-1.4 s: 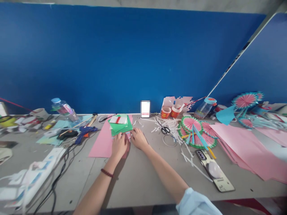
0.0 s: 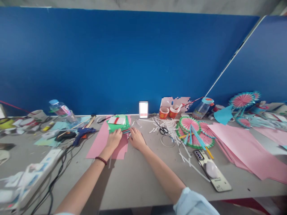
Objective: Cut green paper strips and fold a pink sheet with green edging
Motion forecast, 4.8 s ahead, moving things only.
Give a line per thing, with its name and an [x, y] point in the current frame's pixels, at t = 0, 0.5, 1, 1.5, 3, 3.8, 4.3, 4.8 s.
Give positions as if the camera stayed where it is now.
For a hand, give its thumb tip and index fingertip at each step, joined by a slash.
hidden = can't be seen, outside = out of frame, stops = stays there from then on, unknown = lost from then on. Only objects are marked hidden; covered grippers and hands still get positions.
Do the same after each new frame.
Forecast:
pink square paper sheet: hidden [126, 130] [130, 130] [147, 145] [147, 155] stops
light green paper sheet: hidden hidden hidden hidden hidden hidden [124, 116] [133, 137]
left hand: [119, 134]/[121, 135] [119, 130]/[120, 132] [119, 127]/[119, 127] [133, 138]/[135, 137] [124, 136]/[124, 134] [123, 127]/[125, 130] [117, 115]/[118, 114] [131, 126]/[130, 125]
right hand: [130, 137]/[128, 128] [132, 134]/[133, 124] [139, 124]/[135, 127] [152, 137]/[153, 139] [151, 143]/[148, 141] [151, 144]/[148, 142] [151, 144]/[148, 141] [154, 138]/[153, 129]

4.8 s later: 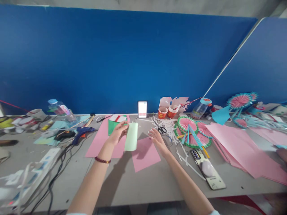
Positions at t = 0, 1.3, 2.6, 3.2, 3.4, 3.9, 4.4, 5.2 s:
light green paper sheet: [131, 137] [144, 139] [140, 135] [137, 132] [134, 130] [128, 127] [129, 128] [130, 128]
black-handled scissors: [161, 129] [161, 129] [162, 131] [165, 129] [167, 128] [151, 143] stops
left hand: [130, 126]/[129, 125] [137, 139]/[136, 141] [137, 136]/[137, 135] [133, 133]/[132, 133] [132, 133]/[130, 132] [126, 130]/[124, 130] stops
right hand: [152, 138]/[152, 129] [157, 134]/[156, 137] [164, 134]/[164, 134] [165, 129]/[165, 132] [168, 126]/[165, 130] [148, 142]/[151, 144] stops

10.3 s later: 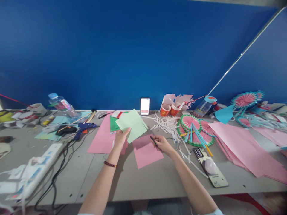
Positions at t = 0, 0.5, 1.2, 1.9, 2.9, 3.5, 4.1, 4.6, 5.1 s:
light green paper sheet: [132, 125] [134, 127] [135, 127] [135, 127] [135, 127] [137, 128] stops

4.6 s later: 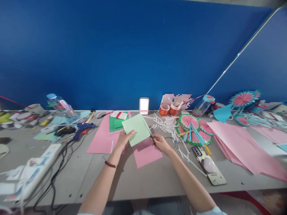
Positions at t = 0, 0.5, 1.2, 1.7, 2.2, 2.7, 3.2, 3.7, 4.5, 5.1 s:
left hand: [134, 130]/[134, 130] [134, 131]/[134, 130] [135, 131]/[134, 131] [135, 131]/[134, 132] [136, 132]/[135, 133] [137, 133]/[137, 133] [138, 134]/[138, 133] stops

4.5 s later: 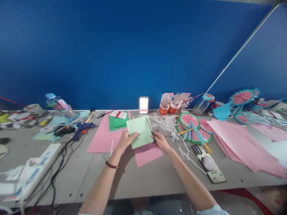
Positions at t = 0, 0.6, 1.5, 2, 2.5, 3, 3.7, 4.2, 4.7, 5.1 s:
light green paper sheet: [140, 132] [140, 132] [140, 133] [141, 133] [139, 131] [130, 125] [128, 124] [130, 125] stops
black-handled scissors: [153, 136] [153, 136] [153, 136] [154, 136] [159, 129] [151, 137] stops
left hand: [139, 133]/[139, 133] [139, 133]/[139, 133] [139, 134]/[139, 134] [139, 135]/[139, 134] [138, 133]/[137, 133] [130, 127]/[130, 126] [127, 125]/[127, 126] [130, 126]/[129, 126] stops
right hand: [150, 135]/[151, 137] [149, 135]/[152, 138] [150, 135]/[153, 138] [150, 134]/[153, 138] [160, 128]/[156, 132] [149, 136]/[150, 141] [149, 138]/[150, 140] stops

